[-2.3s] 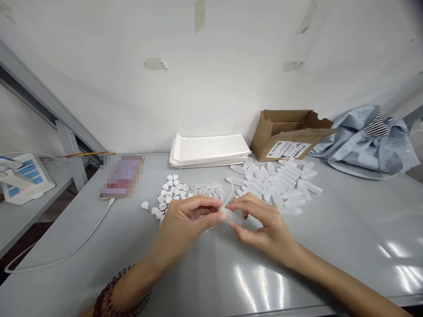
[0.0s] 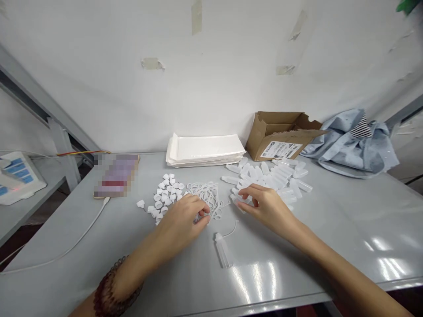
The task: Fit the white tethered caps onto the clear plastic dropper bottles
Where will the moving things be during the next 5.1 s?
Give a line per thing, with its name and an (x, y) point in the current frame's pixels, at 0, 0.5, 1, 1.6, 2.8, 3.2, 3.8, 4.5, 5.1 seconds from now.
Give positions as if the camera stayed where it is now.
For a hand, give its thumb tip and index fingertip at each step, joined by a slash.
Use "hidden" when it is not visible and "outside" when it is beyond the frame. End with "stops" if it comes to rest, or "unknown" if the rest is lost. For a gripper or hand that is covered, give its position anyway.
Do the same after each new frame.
clear plastic dropper bottle: (238, 203) (239, 203) (235, 207) (228, 212) (234, 230) (237, 241) (230, 252) (228, 257) (228, 257)
clear plastic dropper bottle: hidden hidden hidden hidden (237, 204) (237, 204) (237, 204) (238, 203) (231, 212)
white plastic cap tether: hidden hidden (207, 193) (219, 210) (228, 224) (231, 230) (227, 236) (237, 240) (237, 240)
left hand: (206, 215)/(208, 219) (214, 213)/(217, 220) (206, 186)/(207, 189) (217, 206)/(222, 209) (229, 224)/(233, 219) (229, 225)/(236, 222) (207, 197)/(210, 197) (206, 215)/(210, 214) (216, 206)/(219, 209)
right hand: (239, 200)/(239, 197) (239, 205)/(235, 202) (231, 210)/(228, 203) (228, 219)/(220, 209) (229, 231)/(227, 226) (233, 238)/(232, 238) (230, 237)/(232, 251) (238, 202)/(239, 196) (232, 216)/(230, 209)

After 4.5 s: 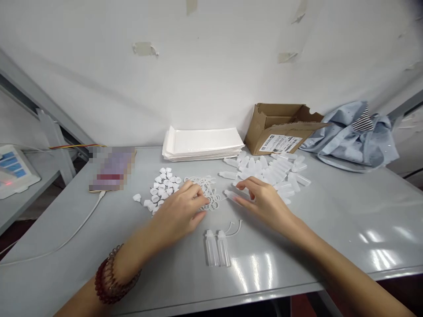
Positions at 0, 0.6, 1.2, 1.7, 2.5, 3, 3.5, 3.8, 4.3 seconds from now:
clear plastic dropper bottle: (235, 196) (228, 205) (227, 211) (225, 204) (228, 211) (232, 217) (238, 243) (235, 248) (235, 249)
white plastic cap tether: hidden (211, 200) (225, 220) (225, 191) (218, 208) (243, 201) (232, 227) (231, 227) (247, 236)
left hand: (203, 209)/(207, 207) (213, 199)/(215, 202) (220, 202)/(216, 200) (215, 200)/(218, 204) (223, 211)/(222, 206) (228, 213)/(233, 212) (213, 197)/(216, 199) (209, 194)/(212, 196) (205, 199)/(210, 201)
right hand: (236, 196)/(236, 190) (228, 209)/(227, 203) (226, 216)/(222, 205) (226, 206)/(219, 206) (228, 216)/(221, 203) (231, 221)/(225, 210) (234, 237)/(234, 240) (231, 229)/(243, 253) (251, 183)/(248, 189)

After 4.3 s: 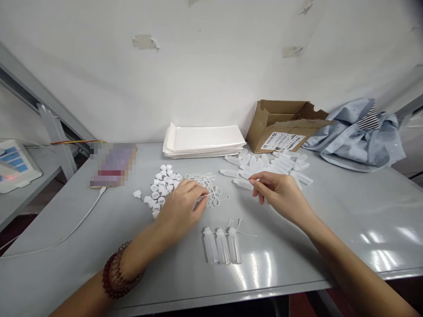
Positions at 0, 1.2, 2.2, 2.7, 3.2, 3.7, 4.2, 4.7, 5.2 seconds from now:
clear plastic dropper bottle: (243, 183) (230, 201) (231, 204) (232, 208) (246, 218) (245, 250) stops
white plastic cap tether: hidden (213, 194) (221, 182) (234, 186) (240, 212) (252, 226) stops
left hand: (206, 196)/(210, 198) (210, 192)/(213, 198) (218, 205)/(224, 198) (227, 210)/(227, 200) (218, 193)/(217, 187) (205, 183)/(204, 181) (205, 194)/(208, 198) (202, 199)/(201, 198) (204, 196)/(206, 197)
right hand: (252, 181)/(249, 187) (228, 205)/(224, 197) (232, 213)/(223, 199) (230, 216)/(232, 202) (240, 221)/(239, 215) (241, 236)/(239, 239) (273, 170)/(273, 177) (255, 173)/(258, 171) (265, 184)/(251, 184)

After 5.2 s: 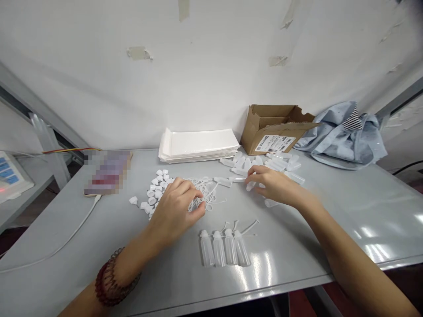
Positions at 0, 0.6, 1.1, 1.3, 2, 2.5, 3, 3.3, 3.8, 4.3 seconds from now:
clear plastic dropper bottle: (252, 184) (225, 202) (223, 206) (221, 207) (217, 210) (212, 219) (188, 240) (189, 243) (194, 251) (195, 252)
white plastic cap tether: (209, 193) (221, 184) (216, 202) (214, 203) (211, 203) (207, 214) (199, 222) (199, 226) (206, 229) (208, 227)
left hand: (200, 200)/(202, 200) (210, 202)/(213, 200) (216, 207)/(220, 204) (215, 205)/(219, 203) (212, 206)/(216, 202) (207, 210)/(210, 216) (185, 226)/(189, 231) (187, 230)/(189, 233) (194, 234)/(196, 246) (192, 242)/(194, 245)
right hand: (260, 185)/(247, 186) (222, 210)/(215, 198) (221, 214)/(224, 204) (221, 214)/(217, 204) (217, 214)/(212, 205) (212, 227)/(208, 217) (226, 215)/(220, 219) (227, 210)/(223, 213) (227, 208)/(224, 210) (228, 207)/(225, 210)

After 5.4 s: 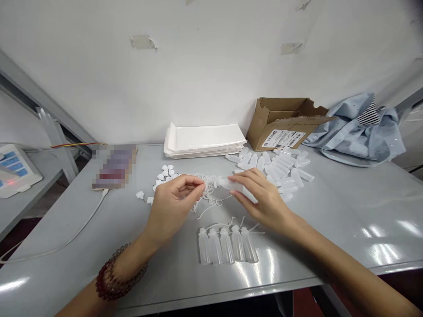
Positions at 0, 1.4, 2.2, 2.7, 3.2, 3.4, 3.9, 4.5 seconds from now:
clear plastic dropper bottle: (230, 185) (224, 196) (223, 208) (183, 237) (187, 235) (190, 245) (191, 248) (187, 243)
white plastic cap tether: (207, 182) (215, 184) (228, 192) (192, 220) (198, 220) (200, 223) (200, 223) (197, 223)
left hand: (204, 186)/(204, 186) (210, 191)/(214, 190) (221, 203)/(221, 202) (186, 222)/(183, 228) (191, 224)/(187, 230) (195, 229)/(193, 234) (194, 225)/(186, 240) (193, 226)/(190, 236)
right hand: (234, 190)/(227, 180) (226, 204)/(220, 192) (219, 215)/(220, 201) (231, 212)/(233, 207) (233, 208)/(231, 212) (235, 206)/(232, 211) (229, 214)/(227, 214) (198, 259)/(187, 252)

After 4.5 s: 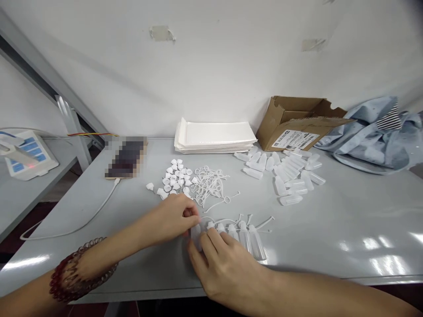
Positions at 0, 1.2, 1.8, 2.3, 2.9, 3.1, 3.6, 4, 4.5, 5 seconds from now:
clear plastic dropper bottle: (196, 236) (282, 206) (292, 245) (272, 241) stops
clear plastic dropper bottle: (252, 173) (252, 173) (252, 173) (252, 173) (252, 173) (254, 172) (245, 184) (240, 190) (238, 197) (237, 194)
white plastic cap tether: (206, 217) (266, 194) (285, 226) (273, 219) (285, 230) (285, 230) (285, 230) hidden hidden hidden
white plastic cap tether: hidden hidden hidden hidden hidden hidden (227, 187) (240, 193) (232, 191) (232, 188)
left hand: (202, 220)/(198, 229) (270, 199)/(265, 197) (293, 233)/(282, 237) (235, 190)/(231, 196) (224, 196)/(226, 199) (226, 197)/(225, 205) (225, 172)/(222, 176) (231, 180)/(229, 191) (234, 183)/(225, 202) (232, 184)/(234, 186)
right hand: (206, 252)/(195, 244) (265, 213)/(265, 206) (278, 238)/(272, 234) (265, 235)/(259, 232) (287, 182)/(282, 183) (257, 170)/(252, 166) (248, 186)/(242, 175) (240, 198)/(232, 186) (236, 203)/(243, 184) (239, 201)/(238, 186)

